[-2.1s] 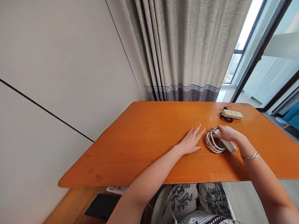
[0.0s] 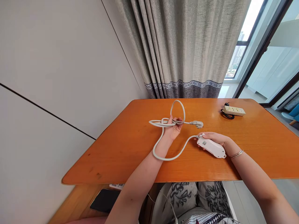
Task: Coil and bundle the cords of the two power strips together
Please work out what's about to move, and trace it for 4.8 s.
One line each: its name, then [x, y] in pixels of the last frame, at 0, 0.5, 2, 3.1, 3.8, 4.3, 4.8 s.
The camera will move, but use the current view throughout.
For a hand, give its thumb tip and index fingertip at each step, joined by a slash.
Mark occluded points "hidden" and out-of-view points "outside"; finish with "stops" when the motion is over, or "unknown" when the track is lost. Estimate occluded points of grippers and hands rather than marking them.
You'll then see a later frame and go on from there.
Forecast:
white power strip with blue sockets and white cord: [211, 147] [232, 133] [256, 134] [254, 134] [255, 135] [255, 136] [262, 136]
left hand: [173, 113]/[174, 120] [160, 114]/[149, 113] [143, 111]/[131, 112] [176, 117]/[179, 117] [131, 110]/[130, 109] [159, 114]/[152, 109] [151, 113]/[147, 114]
right hand: [200, 136]/[197, 139] [219, 126]/[219, 124] [214, 125]/[216, 117] [187, 127]/[184, 127] [199, 123]/[196, 122] [195, 124]/[192, 121] [236, 130]/[240, 128]

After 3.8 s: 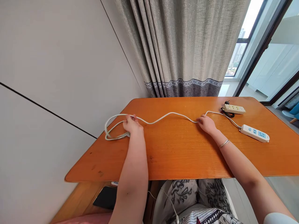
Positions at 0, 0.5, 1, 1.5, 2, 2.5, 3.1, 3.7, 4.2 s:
white power strip with blue sockets and white cord: [255, 133] [254, 134] [262, 134] [268, 121] [266, 121] stops
cream power strip with black cord: [234, 109] [234, 109] [234, 109] [234, 109] [231, 108] [226, 107] [205, 83] [271, 113] [278, 134]
left hand: [131, 108]/[130, 108] [159, 112]/[151, 108] [151, 112]/[147, 112] [135, 116]/[133, 115] [154, 110]/[155, 111] [174, 113]/[176, 116] [197, 129]/[200, 115] [159, 98]/[153, 81] [128, 94]/[134, 93]
right hand: [199, 121]/[196, 121] [195, 123]/[192, 119] [236, 128]/[239, 126] [250, 119]/[253, 123] [233, 111]/[232, 104] [224, 110]/[223, 104] [198, 96]/[206, 72] [262, 116]/[269, 106] [276, 134]/[271, 129]

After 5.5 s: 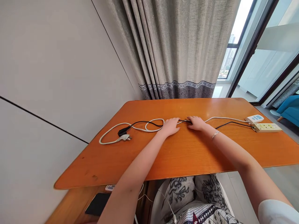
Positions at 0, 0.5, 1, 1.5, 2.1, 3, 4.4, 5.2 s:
white power strip with blue sockets and white cord: [255, 119] [251, 120] [224, 129] [227, 127] [218, 130] [199, 132] [190, 127] [194, 130]
cream power strip with black cord: [267, 128] [264, 129] [228, 136] [230, 137] [224, 139] [203, 142] [193, 138] [197, 142]
left hand: [179, 127]/[181, 121] [171, 117]/[170, 117] [175, 118]/[173, 113] [152, 103]/[154, 112] [208, 123]/[211, 111] [184, 119]/[180, 126] [163, 105]/[168, 113] [163, 118]/[180, 121]
right hand: [188, 126]/[187, 119] [188, 95]/[188, 98] [195, 39]/[200, 42] [227, 24]/[232, 25] unknown

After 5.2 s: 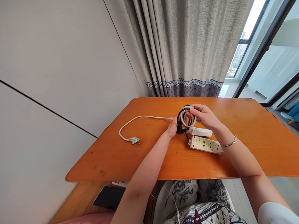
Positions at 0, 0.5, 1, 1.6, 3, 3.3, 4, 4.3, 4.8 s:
white power strip with blue sockets and white cord: [201, 132] [204, 133] [204, 134] [204, 133] [205, 133] [206, 133] [205, 138] [203, 141] [204, 138]
cream power strip with black cord: [206, 145] [207, 146] [208, 145] [206, 145] [205, 145] [206, 145] [204, 150] [202, 153] [202, 151]
left hand: [170, 118]/[187, 121] [194, 129]/[191, 130] [190, 128]/[188, 129] [189, 124]/[188, 125] [193, 124]/[192, 121] [196, 125]/[190, 120] [186, 116]/[178, 114] [185, 114]/[178, 112] [198, 133]/[190, 109]
right hand: [189, 108]/[188, 113] [190, 108]/[191, 111] [192, 120]/[186, 108] [193, 117]/[194, 116] [192, 117]/[192, 113] [191, 117]/[191, 114] [191, 115]/[186, 114] [188, 117]/[185, 115] [192, 111]/[189, 110]

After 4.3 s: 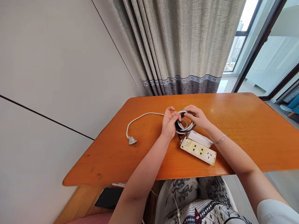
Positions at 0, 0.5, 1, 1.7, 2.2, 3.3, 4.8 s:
white power strip with blue sockets and white cord: [200, 139] [201, 136] [200, 138] [202, 139] [202, 137] [209, 143] [196, 134]
cream power strip with black cord: [199, 151] [199, 150] [198, 151] [198, 152] [197, 151] [193, 151] [185, 145]
left hand: [179, 112]/[173, 110] [195, 131]/[185, 106] [191, 130]/[186, 111] [186, 126]/[186, 112] [184, 123]/[188, 115] [166, 112]/[167, 112] [200, 133]/[189, 110]
right hand: [184, 116]/[180, 114] [187, 108]/[184, 108] [189, 109]/[183, 110] [192, 108]/[188, 110] [201, 100]/[197, 103] [224, 92]/[215, 95] [214, 88]/[212, 94]

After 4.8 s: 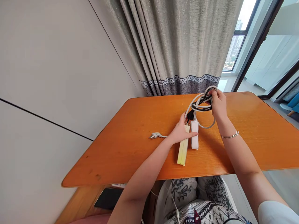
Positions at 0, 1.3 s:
white power strip with blue sockets and white cord: [195, 134] [123, 131]
cream power strip with black cord: [184, 146] [128, 126]
left hand: [198, 133]/[188, 110] [138, 120]/[130, 107]
right hand: [212, 88]/[210, 94] [184, 117]/[185, 117]

